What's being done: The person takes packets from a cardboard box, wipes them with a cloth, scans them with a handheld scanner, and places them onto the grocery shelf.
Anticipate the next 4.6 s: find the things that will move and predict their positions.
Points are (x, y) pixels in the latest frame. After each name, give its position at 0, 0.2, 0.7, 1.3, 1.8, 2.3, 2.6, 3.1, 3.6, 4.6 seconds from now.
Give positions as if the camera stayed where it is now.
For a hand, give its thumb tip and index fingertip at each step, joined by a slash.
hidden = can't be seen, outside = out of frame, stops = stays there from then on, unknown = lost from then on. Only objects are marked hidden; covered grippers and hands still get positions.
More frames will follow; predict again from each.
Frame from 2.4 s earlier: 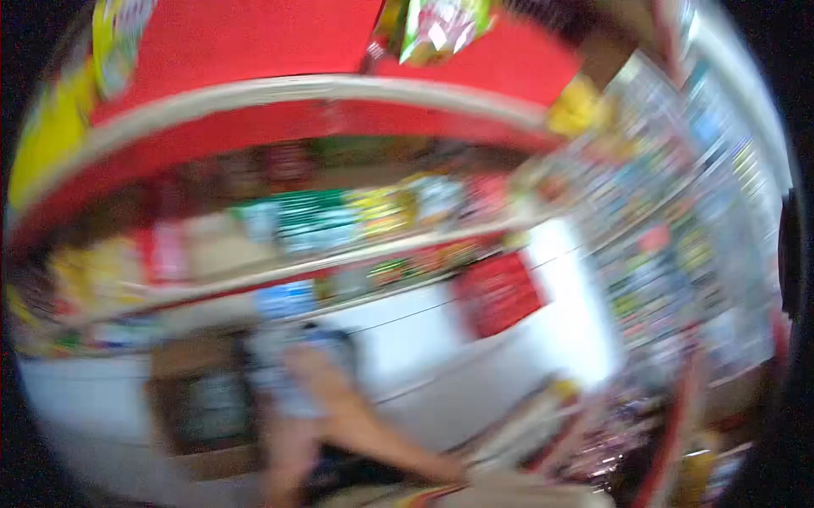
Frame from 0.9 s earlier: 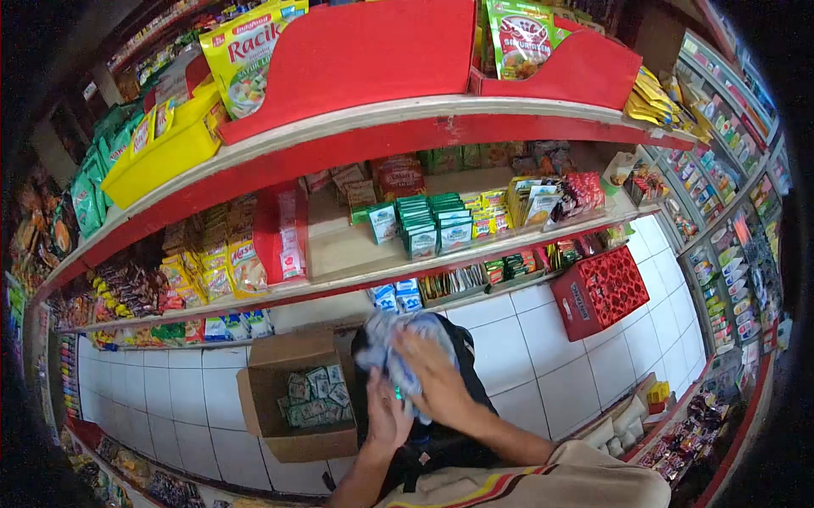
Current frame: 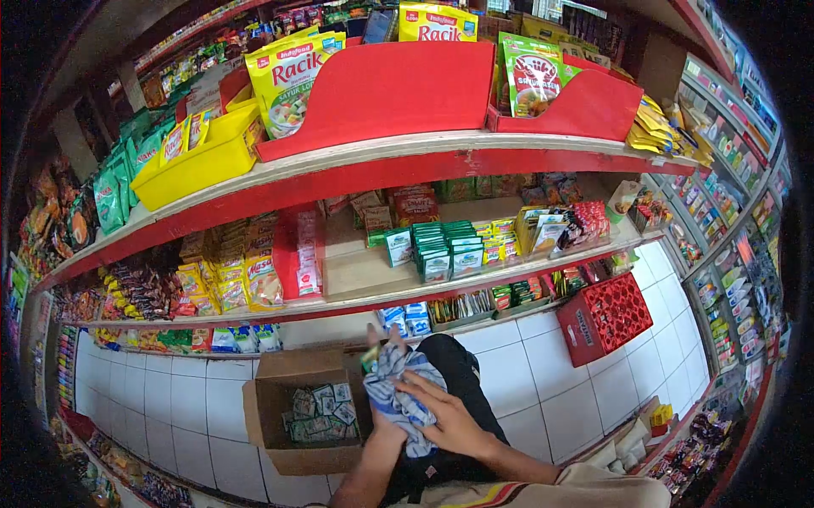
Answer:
blue and white checked cloth: (401, 387) (404, 385) (382, 411) (393, 389) (406, 373) (405, 370) (433, 341) (429, 378) stops
black handheld barcode scanner: hidden hidden hidden hidden hidden hidden (421, 469) (440, 462) (442, 409) (429, 409)
green and white seasoning packet: (373, 358) (373, 360) (374, 364) hidden hidden (407, 408) (394, 397) (359, 368) (354, 343) (361, 341)
left hand: (385, 361)/(399, 334) (387, 366)/(401, 339) (391, 375)/(399, 342) (395, 356)/(398, 327) (391, 380)/(389, 354) (393, 385)/(399, 364) (396, 393)/(392, 369) (326, 356)/(345, 330) (314, 333)/(346, 307) (353, 339)/(355, 327)
right hand: (413, 416)/(399, 378) (412, 413)/(394, 371) (397, 437)/(370, 400) (400, 423)/(399, 368) (419, 399)/(411, 350) (413, 396)/(395, 351) (440, 363)/(443, 317) (439, 472)/(430, 434) (436, 448)/(437, 416) (430, 443)/(433, 400)

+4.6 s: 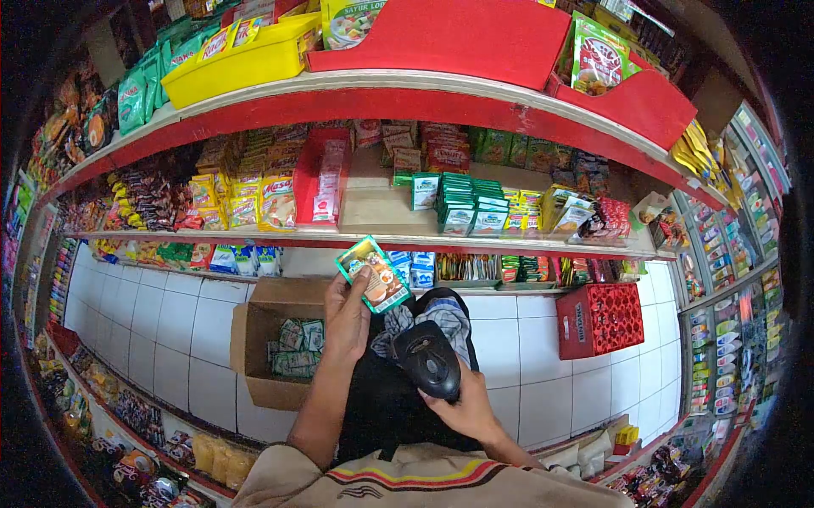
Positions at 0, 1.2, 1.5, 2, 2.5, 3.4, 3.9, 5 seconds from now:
black handheld barcode scanner: (429, 359) (425, 363) (424, 364) (424, 363) (416, 382) (421, 373) (417, 375) (413, 375)
green and white seasoning packet: (373, 274) (374, 279) (373, 279) (376, 281) (369, 270) (412, 193) (419, 196) (424, 193)
left hand: (365, 270)/(369, 259) (367, 274)/(371, 264) (367, 275)/(370, 265) (369, 277)/(372, 266) (360, 272)/(374, 264) (409, 195)/(409, 189) (412, 205)/(405, 198) (420, 204)/(412, 205)
right hand: (420, 396)/(432, 351) (420, 401)/(439, 350) (419, 402)/(437, 352) (419, 401)/(435, 352) (427, 407)/(434, 376) (428, 399)/(433, 370) stops

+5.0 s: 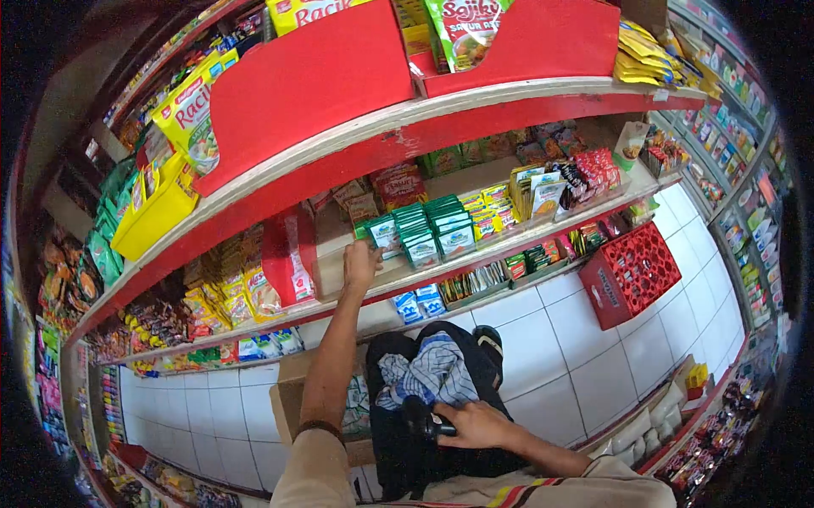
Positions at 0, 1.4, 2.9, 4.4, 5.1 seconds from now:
blue and white checked cloth: (427, 373) (418, 375) (476, 342) (404, 387) (412, 397)
black handheld barcode scanner: (421, 420) (424, 458) stops
green and white seasoning packet: hidden hidden (319, 400) (399, 347) (389, 352)
left hand: (384, 248)/(378, 252) (369, 404)/(368, 407) (325, 410)/(328, 409) (350, 397)/(369, 365) (336, 377)/(371, 353)
right hand: (438, 440)/(436, 410) (427, 391)/(410, 363) (476, 352)/(490, 323) (402, 411)/(370, 378) (420, 410)/(390, 379)

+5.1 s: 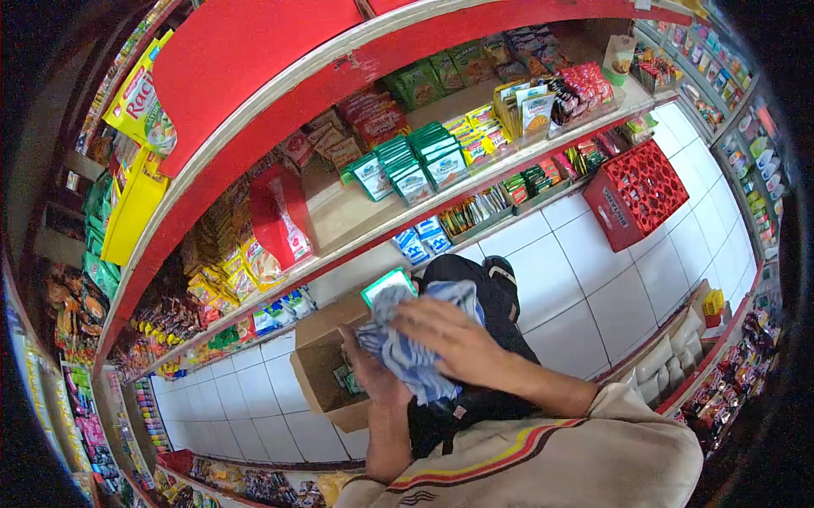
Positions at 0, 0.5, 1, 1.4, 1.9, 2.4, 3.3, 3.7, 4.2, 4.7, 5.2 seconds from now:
blue and white checked cloth: (420, 340) (418, 333) (419, 350) (431, 344) (437, 326) (434, 344) (420, 308) (401, 331) (396, 328) (404, 341) (435, 329)
green and white seasoning packet: (390, 295) (385, 298) (379, 301) (379, 303) (375, 310) (381, 301) (402, 320) (402, 293) (387, 323) (386, 312) (335, 340)
left hand: (339, 331)/(373, 299) (354, 334)/(385, 307) (333, 335)/(372, 299) (338, 327)/(376, 295) (367, 317)/(371, 298) (367, 307)/(369, 295) (386, 315)/(411, 286) (375, 327)/(403, 303) (359, 324)/(391, 300) (357, 334)/(383, 307) (313, 350)/(325, 308)
right hand: (432, 354)/(393, 324) (420, 341)/(393, 302) (435, 361)/(391, 339) (444, 358)/(404, 337) (447, 340)/(418, 314) (442, 360)/(412, 346) (430, 331)/(391, 294) (418, 349)/(382, 323) (422, 340)/(388, 313) (424, 354)/(381, 338) (445, 356)/(415, 333)

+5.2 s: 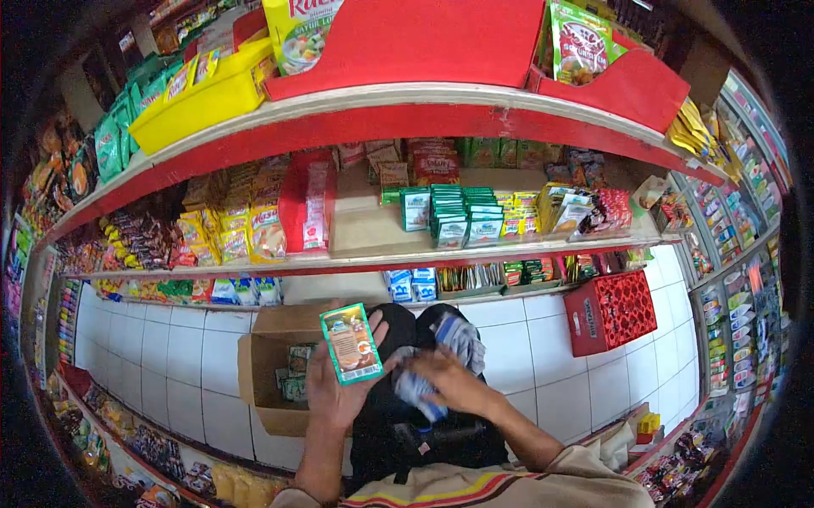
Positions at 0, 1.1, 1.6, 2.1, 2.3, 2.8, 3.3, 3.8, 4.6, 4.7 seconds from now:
black handheld barcode scanner: (422, 437) (420, 384) (420, 386) (423, 386) (422, 387) (426, 389) (429, 393) (446, 391) (443, 381) (444, 381)
green and white seasoning packet: (351, 343) (378, 307) (379, 311) (378, 313) (382, 312) (381, 312) (382, 309) (364, 236) (407, 216) (409, 215)
left hand: (328, 344)/(349, 308) (341, 298)/(381, 276) (346, 302)/(382, 280) (346, 303)/(382, 280) (350, 304)/(386, 283) (346, 304)/(386, 287) (351, 304)/(385, 283) (355, 239)/(354, 233) (401, 217)/(391, 209) (404, 215)/(392, 208)
right hand: (425, 393)/(408, 364) (411, 417)/(417, 384) (410, 420)/(423, 380) (415, 414)/(426, 382) (411, 419)/(421, 383) (415, 423)/(426, 385) (416, 427)/(422, 392) (452, 418)/(464, 385) (447, 408)/(460, 376) (447, 409)/(461, 377)

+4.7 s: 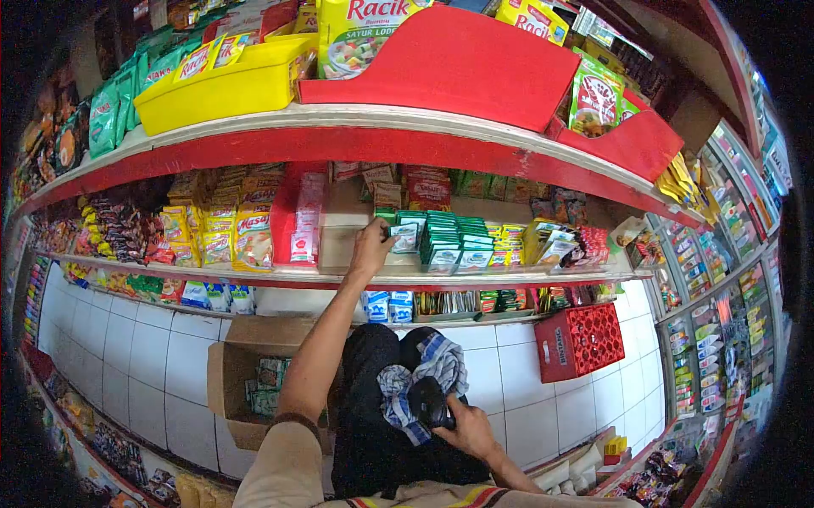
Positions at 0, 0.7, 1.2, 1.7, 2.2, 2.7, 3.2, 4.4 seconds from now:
blue and white checked cloth: (422, 381) (422, 381) (422, 381) (418, 384) (421, 386) (452, 367) (436, 403) (450, 392)
black handheld barcode scanner: (430, 403) (430, 405) (409, 456) (418, 449) stops
green and white seasoning packet: hidden hidden hidden hidden hidden (256, 374) (428, 375) (450, 359)
left hand: (399, 238)/(387, 229) (392, 230)/(385, 236) (269, 377)/(276, 375) (302, 395)/(292, 396) (292, 393)/(289, 396) (256, 375)/(250, 368) (433, 364)/(433, 343) unknown
right hand: (433, 430)/(446, 399) (433, 429)/(447, 401) (424, 468)/(402, 440) (419, 402)/(412, 368) (429, 392)/(419, 364) (482, 349)/(478, 332) (444, 374)/(452, 361) (468, 363)/(473, 355)

